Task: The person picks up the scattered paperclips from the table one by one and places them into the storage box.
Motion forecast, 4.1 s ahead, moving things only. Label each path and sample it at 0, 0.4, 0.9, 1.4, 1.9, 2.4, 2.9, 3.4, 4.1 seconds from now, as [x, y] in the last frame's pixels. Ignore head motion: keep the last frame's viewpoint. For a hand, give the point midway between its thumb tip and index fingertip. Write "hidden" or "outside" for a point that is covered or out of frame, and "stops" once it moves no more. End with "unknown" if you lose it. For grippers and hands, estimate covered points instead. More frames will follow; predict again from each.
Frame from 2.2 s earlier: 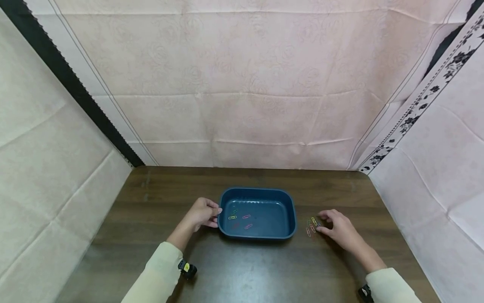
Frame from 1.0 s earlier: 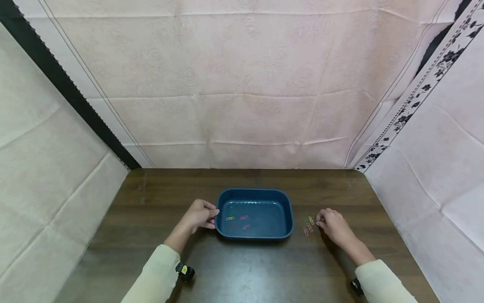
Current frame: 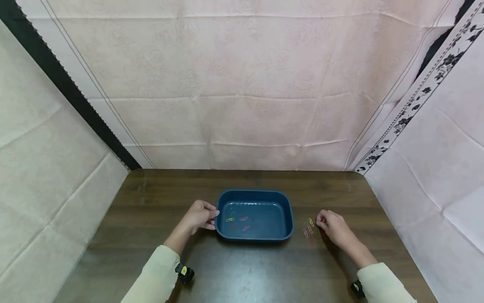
blue paperclip: [315, 223] [310, 218] [301, 207] [290, 199] [280, 196] [266, 195] [253, 200] [246, 205] [242, 208]
right hand: [316, 223] [311, 218] [302, 208] [290, 200] [280, 195] [266, 196] [252, 199] [246, 204] [241, 209]

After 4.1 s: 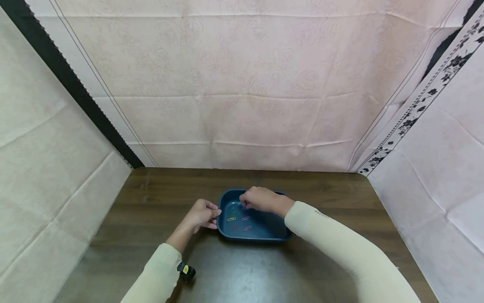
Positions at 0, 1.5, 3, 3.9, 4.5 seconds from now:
right hand: [243, 209] [241, 211] [273, 197] [312, 205] [326, 220]

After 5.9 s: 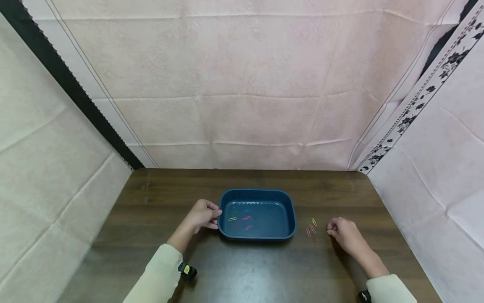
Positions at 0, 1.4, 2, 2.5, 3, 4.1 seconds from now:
red paperclip: [328, 231] [326, 227] [320, 213] [310, 207] [293, 202] [267, 211]
right hand: [327, 232] [326, 226] [321, 213] [310, 206] [293, 201] [267, 209]

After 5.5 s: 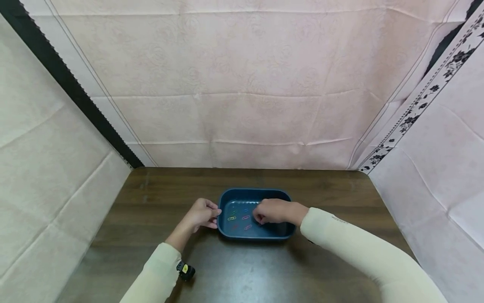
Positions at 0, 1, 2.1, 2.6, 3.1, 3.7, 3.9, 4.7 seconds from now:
right hand: [257, 224] [256, 225] [267, 211] [280, 201] [299, 201] [313, 212] [314, 217] [314, 224]

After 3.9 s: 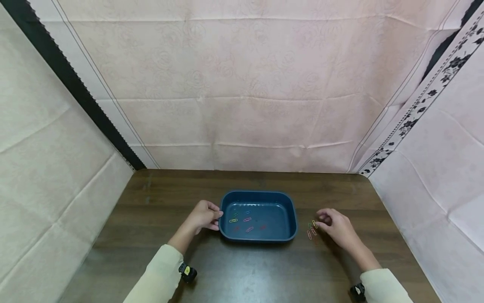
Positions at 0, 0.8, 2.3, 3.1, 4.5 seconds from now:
yellow paperclip: [315, 224] [314, 223] [313, 223] [308, 212] [278, 207]
right hand: [315, 219] [315, 226] [315, 225] [310, 213] [279, 207]

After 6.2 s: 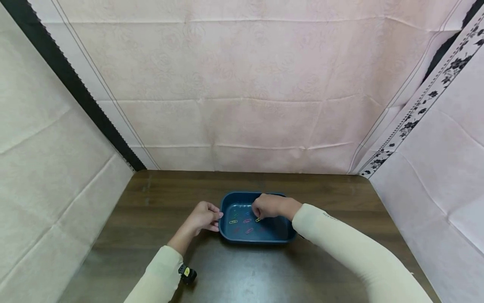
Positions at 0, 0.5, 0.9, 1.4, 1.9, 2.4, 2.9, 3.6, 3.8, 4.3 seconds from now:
right hand: [257, 218] [259, 220] [256, 220] [256, 212] [261, 208] [278, 206] [296, 211] [309, 222] [310, 226] [313, 231]

